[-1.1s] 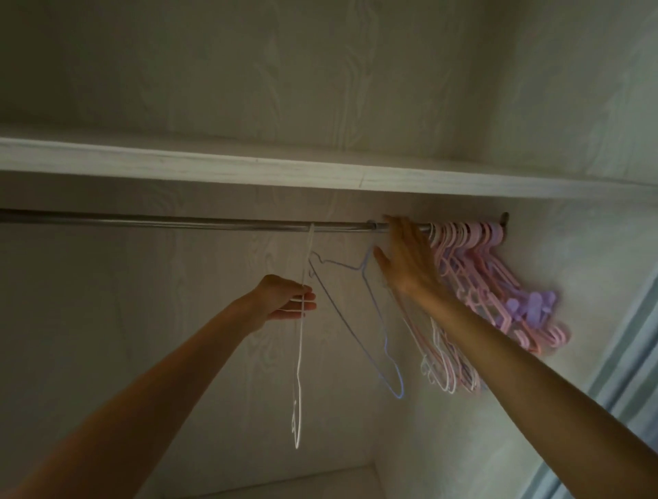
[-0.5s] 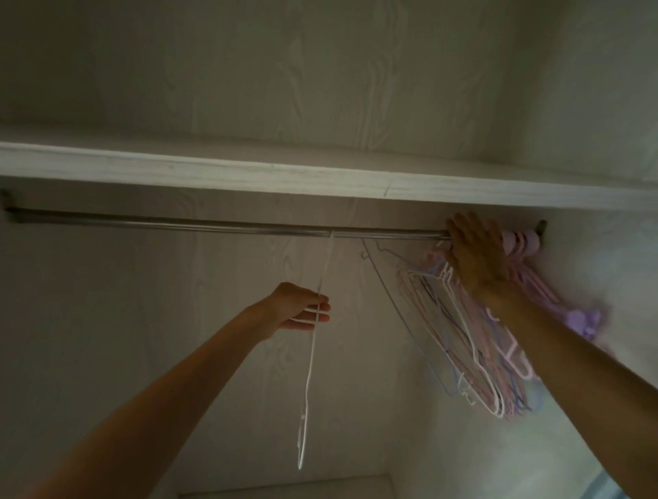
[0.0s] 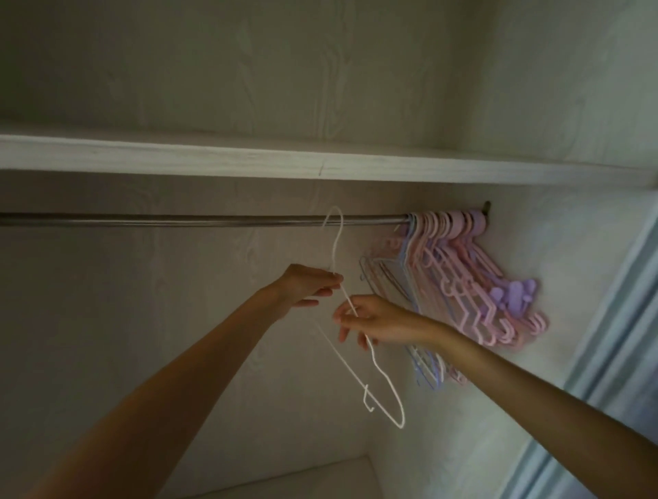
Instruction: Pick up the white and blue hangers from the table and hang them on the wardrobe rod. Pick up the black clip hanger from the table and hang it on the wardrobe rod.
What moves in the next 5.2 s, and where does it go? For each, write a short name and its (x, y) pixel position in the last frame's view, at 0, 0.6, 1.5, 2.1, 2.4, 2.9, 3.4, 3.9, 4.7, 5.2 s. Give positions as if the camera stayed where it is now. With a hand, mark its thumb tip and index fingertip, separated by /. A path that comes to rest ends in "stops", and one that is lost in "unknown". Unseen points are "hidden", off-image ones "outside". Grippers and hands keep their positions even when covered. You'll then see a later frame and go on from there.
white wire hanger: (355, 334) (374, 318) (393, 302) (400, 312) stops
left hand: (344, 275)/(340, 277) (304, 252)/(304, 207) (305, 259)/(306, 206) (337, 271)/(333, 230) (494, 439)/(492, 427) outside outside outside outside outside
right hand: (335, 316)/(335, 322) (365, 297)/(354, 306) (398, 242)/(401, 213) (428, 307)/(419, 297) (573, 494)/(552, 487) outside outside outside outside outside

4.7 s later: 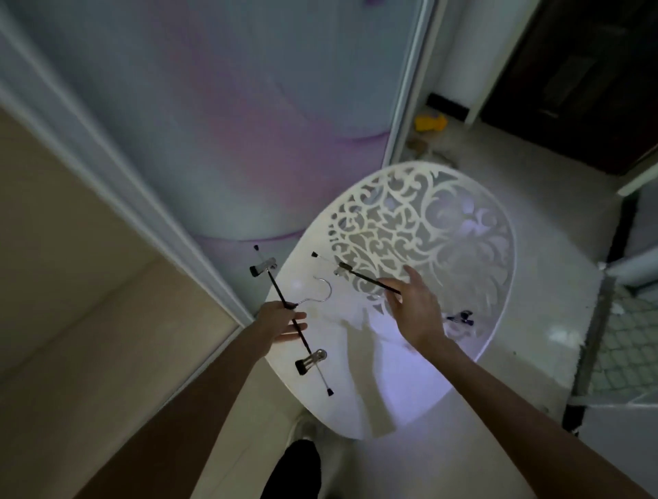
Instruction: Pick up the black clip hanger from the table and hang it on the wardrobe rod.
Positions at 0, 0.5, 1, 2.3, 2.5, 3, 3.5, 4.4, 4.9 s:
black clip hanger: (396, 291) (129, 254) hidden outside outside outside hidden hidden hidden
black clip hanger: (290, 314) outside hidden hidden hidden hidden hidden hidden hidden
left hand: (296, 311)/(298, 308) outside unknown
right hand: (391, 288)/(378, 278) (185, 298)/(109, 281) unknown

